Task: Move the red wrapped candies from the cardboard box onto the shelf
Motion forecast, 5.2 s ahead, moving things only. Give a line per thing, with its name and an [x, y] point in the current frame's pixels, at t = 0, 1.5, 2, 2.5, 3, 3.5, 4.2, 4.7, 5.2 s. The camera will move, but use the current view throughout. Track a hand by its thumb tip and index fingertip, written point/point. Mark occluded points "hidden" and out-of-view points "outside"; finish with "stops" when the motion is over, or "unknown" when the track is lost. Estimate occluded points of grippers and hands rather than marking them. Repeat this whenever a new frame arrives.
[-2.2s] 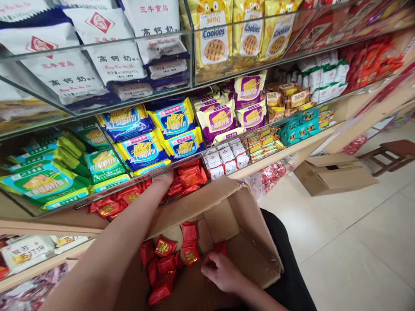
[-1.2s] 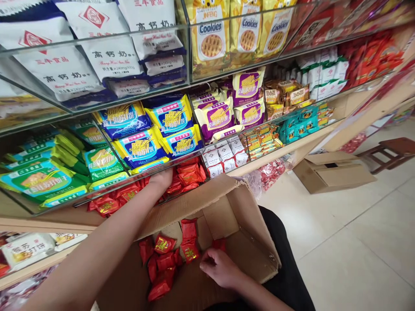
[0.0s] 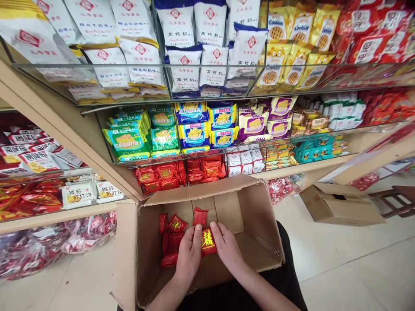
red wrapped candy: [207, 241] [204, 178] hidden hidden hidden hidden hidden hidden hidden
red wrapped candy: [198, 234] [198, 234] [198, 234] [198, 234] [198, 234] [198, 234] [197, 236] [215, 234] [213, 242]
left hand: [202, 228]/[205, 234] [201, 184]/[204, 175] [198, 164]/[198, 165] [200, 161]/[199, 161] [200, 159]/[202, 157] [200, 226]/[206, 225] [194, 241]/[200, 234] [213, 224]/[212, 226] [203, 221]/[203, 230]
right hand: [213, 225]/[211, 236] [229, 219]/[230, 233] [225, 224]/[229, 235] [222, 228]/[222, 236] [220, 235]/[218, 238] [218, 239]/[219, 244] [218, 239]/[222, 245] [223, 217]/[219, 229] [224, 223]/[217, 232]

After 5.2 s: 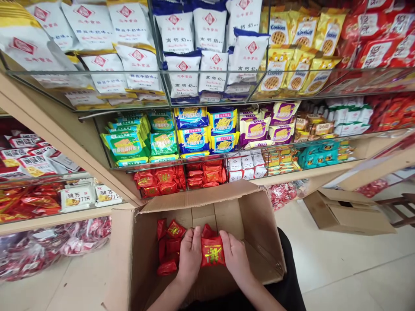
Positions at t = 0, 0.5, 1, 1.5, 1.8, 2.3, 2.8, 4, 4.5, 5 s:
red wrapped candy: [212, 251] [214, 257] [214, 233] [196, 176] [198, 178] hidden hidden hidden hidden hidden
red wrapped candy: [208, 232] [208, 232] [208, 232] [208, 232] [208, 232] [208, 232] [208, 232] [208, 232] [199, 241] [194, 243]
left hand: [201, 229]/[202, 238] [220, 262]/[224, 236] [214, 228]/[215, 203] [195, 176]/[193, 169] [194, 179]/[196, 174] [198, 171]/[196, 169] [197, 167]/[198, 165] [204, 205]/[207, 201] [192, 264]/[195, 260] [189, 236]/[186, 227]
right hand: [223, 232]/[217, 240] [217, 244]/[219, 250] [220, 247]/[220, 219] [231, 241]/[228, 245] [230, 243]/[228, 248] [229, 242]/[228, 247] [228, 243]/[228, 247] [225, 246]/[225, 249] [206, 243]/[205, 232] [201, 246]/[203, 245]

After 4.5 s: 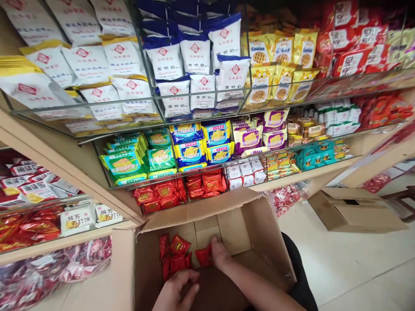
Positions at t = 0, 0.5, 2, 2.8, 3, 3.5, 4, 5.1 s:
red wrapped candy: [204, 257] [199, 259] [215, 269] [221, 264] [220, 274] [196, 191] [197, 187] hidden
left hand: [198, 284]/[201, 279] [193, 252]/[190, 242] [207, 271]/[207, 248] [217, 275]/[219, 249] [214, 279]/[229, 257] [198, 190]/[194, 182] [193, 192]/[196, 182] [196, 180]/[199, 178]
right hand: [212, 258]/[210, 245] [207, 263]/[208, 261] [234, 284]/[227, 251] [224, 280]/[221, 262] [221, 289]/[215, 271] [234, 257]/[232, 260] [235, 262]/[234, 267] [234, 261]/[233, 265]

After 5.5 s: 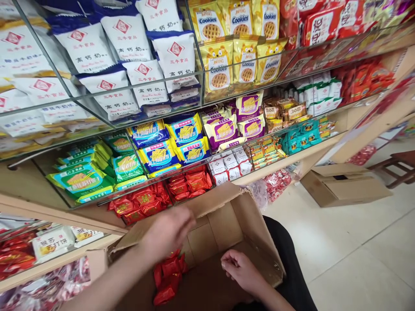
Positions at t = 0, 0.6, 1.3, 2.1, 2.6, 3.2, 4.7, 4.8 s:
red wrapped candy: [166, 291] [184, 280] [209, 266] [200, 274] [203, 278] [176, 221] hidden hidden
left hand: [192, 222]/[192, 226] [169, 290]/[179, 281] [193, 257]/[197, 262] [192, 291]/[189, 267] [193, 295]/[196, 265] [160, 235]/[168, 212] [178, 228]/[177, 232] [177, 262]/[179, 265]
right hand: [223, 261]/[223, 266] [223, 266]/[223, 271] [211, 245]/[213, 259] [210, 276]/[206, 259] [205, 285]/[204, 273] [213, 266]/[211, 261] [223, 260]/[225, 264] [222, 262]/[225, 266]

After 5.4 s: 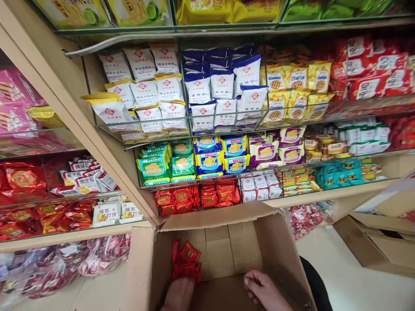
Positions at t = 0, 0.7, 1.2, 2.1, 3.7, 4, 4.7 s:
red wrapped candy: [212, 267] [228, 268] [229, 273] [231, 232] hidden hidden hidden
right hand: [244, 278]/[247, 284] [234, 250]/[234, 263] [239, 256]/[240, 271] [245, 273]/[244, 270] [247, 263]/[247, 275] [248, 261]/[247, 274] [240, 275]/[244, 282]

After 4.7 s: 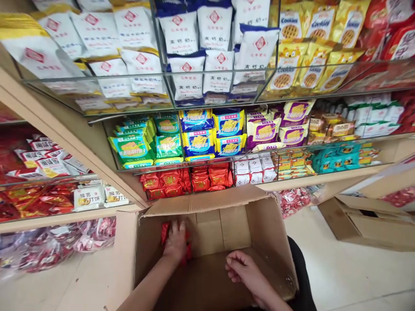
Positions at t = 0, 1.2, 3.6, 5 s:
red wrapped candy: [178, 232] [221, 253] hidden hidden
red wrapped candy: [180, 252] [180, 252] [180, 252] [223, 253]
left hand: [180, 240]/[183, 222] [208, 247]/[212, 256] [209, 170]/[209, 163] [217, 242]/[213, 239]
right hand: [226, 258]/[229, 264] [234, 238]/[231, 249] [228, 256]/[226, 258] [229, 236]/[226, 249]

